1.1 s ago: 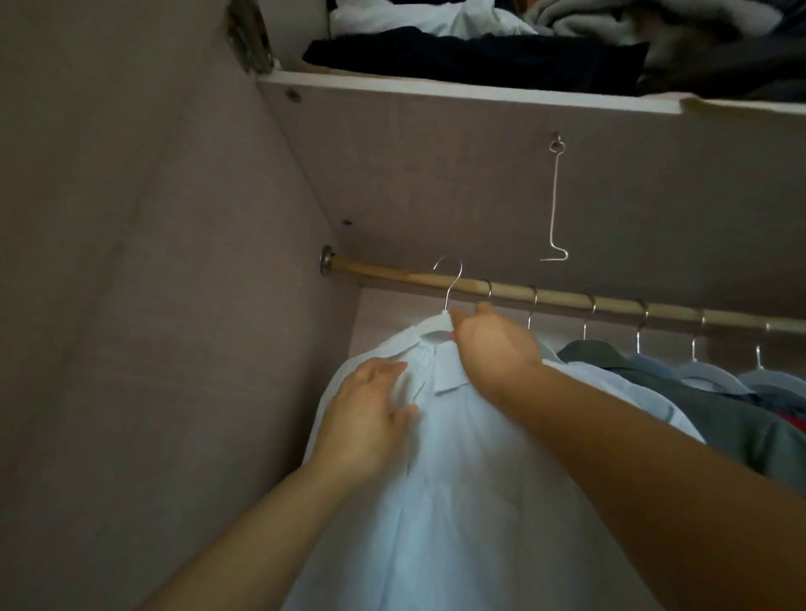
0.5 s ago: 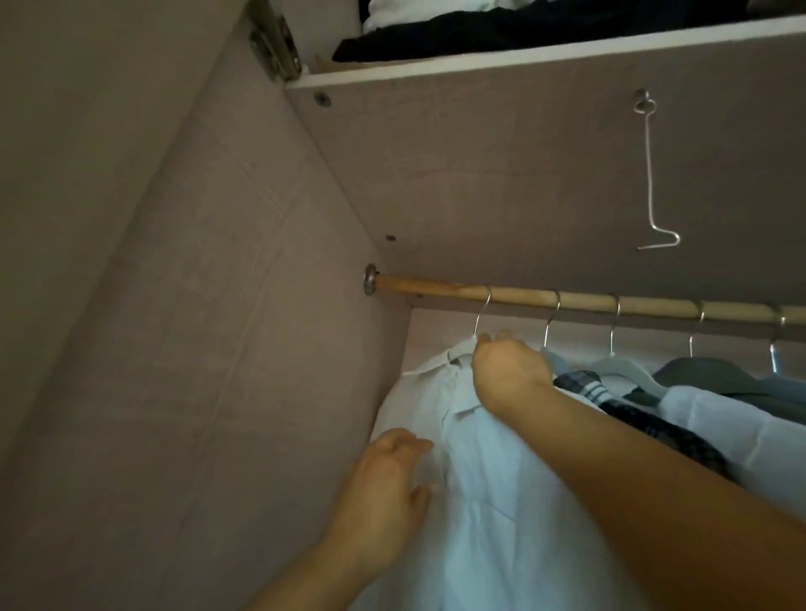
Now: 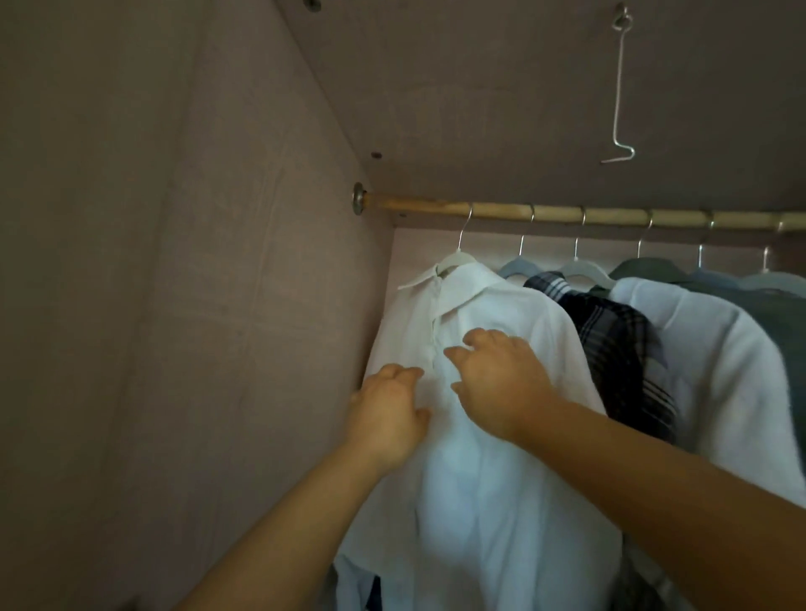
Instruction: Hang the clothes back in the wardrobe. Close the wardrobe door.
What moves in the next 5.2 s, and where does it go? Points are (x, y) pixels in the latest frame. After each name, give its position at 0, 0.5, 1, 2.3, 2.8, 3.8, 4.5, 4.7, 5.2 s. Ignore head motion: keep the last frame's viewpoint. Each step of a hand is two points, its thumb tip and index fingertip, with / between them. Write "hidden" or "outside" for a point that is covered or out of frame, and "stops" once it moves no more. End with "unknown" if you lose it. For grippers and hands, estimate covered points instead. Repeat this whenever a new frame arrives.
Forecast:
white wardrobe door with gold swirls: (76, 290) (76, 290) (76, 290) (418, 400) (438, 388) (489, 423) (542, 438) stops
left hand: (429, 398)/(421, 358) outside/(385, 544) unknown
right hand: (452, 374)/(442, 345) outside unknown

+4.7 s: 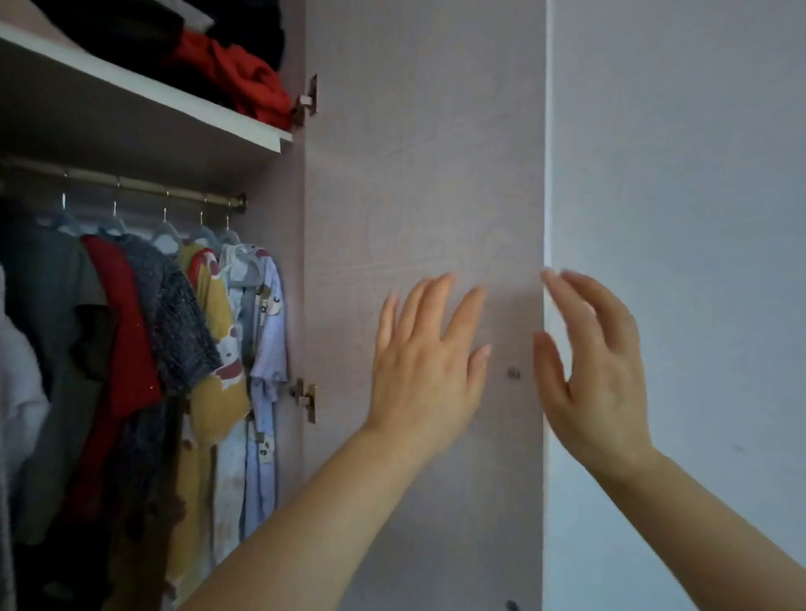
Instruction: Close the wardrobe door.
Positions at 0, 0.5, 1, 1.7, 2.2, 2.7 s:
white wardrobe door with gold swirls: (426, 277) (429, 291) (298, 311) (137, 288) (110, 300) (112, 315)
left hand: (481, 343)/(468, 291) (554, 290)/(525, 278) (312, 283)/(311, 247) outside outside outside
right hand: (547, 328)/(552, 270) (552, 374)/(554, 325) (302, 426)/(313, 333) outside outside outside

